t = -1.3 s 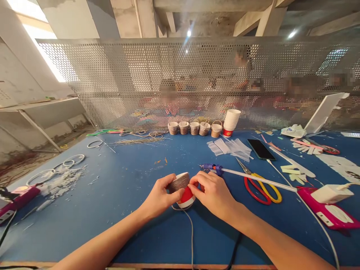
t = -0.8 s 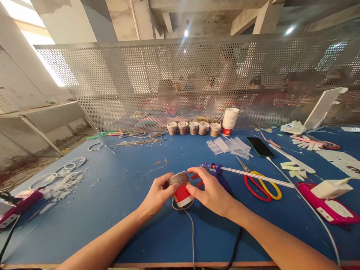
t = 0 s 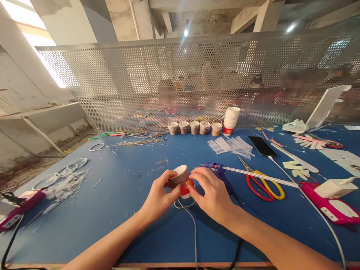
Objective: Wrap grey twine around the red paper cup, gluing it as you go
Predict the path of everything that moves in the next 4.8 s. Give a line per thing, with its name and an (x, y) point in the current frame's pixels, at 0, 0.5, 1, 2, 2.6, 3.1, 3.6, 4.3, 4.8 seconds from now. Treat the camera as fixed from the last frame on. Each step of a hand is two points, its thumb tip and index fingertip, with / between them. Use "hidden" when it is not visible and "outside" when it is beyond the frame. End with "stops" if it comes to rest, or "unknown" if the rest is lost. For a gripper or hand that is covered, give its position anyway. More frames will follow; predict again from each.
red paper cup partly wrapped in twine: (181, 181) (184, 184) (182, 181) (179, 173) (182, 174) (183, 174) (184, 174) (184, 176) (185, 177)
blue hot glue gun: (217, 169) (217, 169) (217, 169) (218, 169) (214, 183) (210, 187) (209, 191) (211, 191) (212, 192)
grey twine: (184, 208) (185, 208) (184, 207) (184, 199) (183, 199) (184, 202) stops
left hand: (180, 185)/(180, 183) (182, 189)/(184, 187) (181, 187)/(182, 186) (175, 174)/(173, 173) (180, 180)/(180, 176) (181, 181)/(183, 179) (182, 182)/(184, 179) stops
right hand: (191, 184)/(188, 179) (194, 183)/(192, 192) (190, 187)/(190, 194) (217, 179)/(217, 175) (210, 188)/(213, 197) (206, 191)/(210, 200) (206, 194)/(209, 202) (208, 196)/(211, 202) (208, 195)/(214, 204)

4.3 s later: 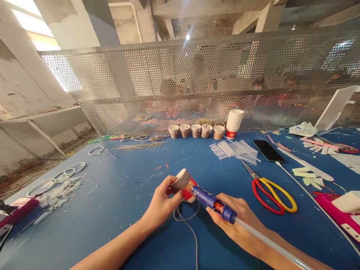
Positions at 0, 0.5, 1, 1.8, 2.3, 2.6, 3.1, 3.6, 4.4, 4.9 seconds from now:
red paper cup partly wrapped in twine: (185, 184) (185, 186) (186, 187) (189, 184) (187, 189) (187, 189) (186, 192) (187, 189) (184, 186) (179, 182)
blue hot glue gun: (215, 204) (216, 205) (217, 208) (213, 214) (225, 194) (221, 201) (225, 194) (218, 206) (230, 176) (224, 178)
left hand: (184, 191)/(183, 189) (185, 191)/(183, 190) (186, 192)/(182, 191) (185, 194)/(183, 193) (184, 193)/(181, 192) (184, 194)/(182, 192) (183, 194)/(178, 194) (187, 195)/(184, 193) (179, 190)/(176, 189) (176, 186)/(175, 186)
right hand: (211, 208)/(214, 215) (211, 208)/(218, 217) (212, 210)/(218, 219) (211, 216)/(219, 224) (217, 199)/(225, 215) (217, 204)/(217, 213) (217, 200)/(228, 217) (213, 208)/(219, 221) (222, 180)/(228, 197) (229, 190)/(239, 197)

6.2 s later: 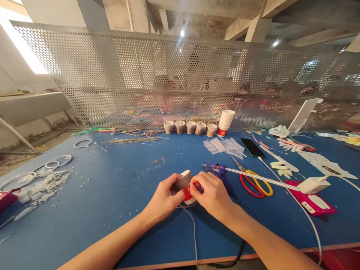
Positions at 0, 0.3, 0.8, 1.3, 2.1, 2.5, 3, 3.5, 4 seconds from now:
grey twine: (186, 210) (186, 210) (187, 210) (187, 211) (189, 212) (193, 216) (194, 218) (190, 214) (188, 209)
left hand: (182, 192)/(188, 187) (183, 189)/(184, 189) (183, 190)/(182, 192) (184, 191)/(182, 193) (178, 184)/(176, 192) (176, 183)/(170, 193) (171, 168)/(169, 184) (175, 168)/(176, 178) (177, 185)/(183, 176)
right hand: (196, 182)/(194, 190) (196, 184)/(196, 192) (196, 186)/(197, 191) (194, 185)/(196, 191) (193, 185)/(194, 189) (191, 188)/(197, 187) (191, 177)/(192, 179) (186, 186)/(182, 174) (183, 187)/(182, 168)

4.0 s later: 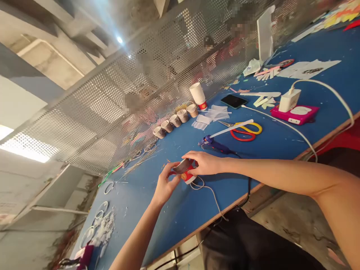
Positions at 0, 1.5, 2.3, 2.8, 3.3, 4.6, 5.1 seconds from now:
red paper cup partly wrapped in twine: (186, 170) (151, 166) (167, 171) (169, 171) (169, 172) (171, 175) (171, 175)
blue hot glue gun: (209, 142) (209, 142) (187, 161) (188, 172) (189, 173) (190, 165) (189, 167)
grey twine: (200, 185) (196, 197) stops
left hand: (181, 175)/(183, 165) (150, 169)/(148, 170) (168, 177)/(167, 175) (171, 177)/(171, 175) (171, 178)/(171, 176) (169, 182)/(168, 180) (170, 182)/(168, 180)
right hand: (188, 173)/(180, 160) (221, 171)/(231, 174) (183, 167)/(189, 168) (184, 177)/(192, 178) (186, 178)/(194, 179) (186, 171)/(193, 176) (186, 173)/(194, 178)

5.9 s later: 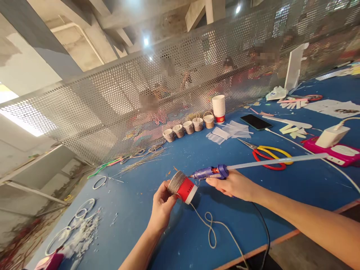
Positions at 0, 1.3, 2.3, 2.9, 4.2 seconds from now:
red paper cup partly wrapped in twine: (183, 187) (177, 190) (182, 199) (182, 200) (183, 209)
blue hot glue gun: (213, 173) (217, 164) stops
left hand: (178, 194)/(176, 193) (182, 199)/(182, 199) (186, 202)/(186, 201) (182, 203)/(181, 205) (171, 189)/(177, 205)
right hand: (207, 180)/(221, 190) (192, 196)/(191, 200) (193, 191)/(193, 197) (193, 192)/(193, 198) (193, 197)/(194, 200)

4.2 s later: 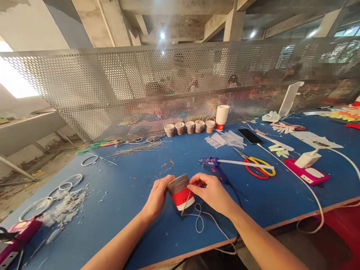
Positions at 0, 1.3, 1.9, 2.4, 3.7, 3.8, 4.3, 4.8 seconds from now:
red paper cup partly wrapped in twine: (181, 193) (182, 184) (177, 175) (180, 179) stops
left hand: (171, 175)/(173, 191) (177, 190)/(180, 187) (170, 180)/(175, 171) (165, 180)/(170, 164) (150, 172)/(151, 177) (149, 172)/(150, 177) (139, 165)/(139, 168) (60, 210)/(54, 218)
right hand: (189, 186)/(189, 189) (192, 184)/(183, 172) (199, 176)/(192, 171) (209, 178)/(204, 180) (212, 185)/(221, 195) (210, 185)/(216, 195) (209, 184)/(207, 186) (165, 181)/(180, 193)

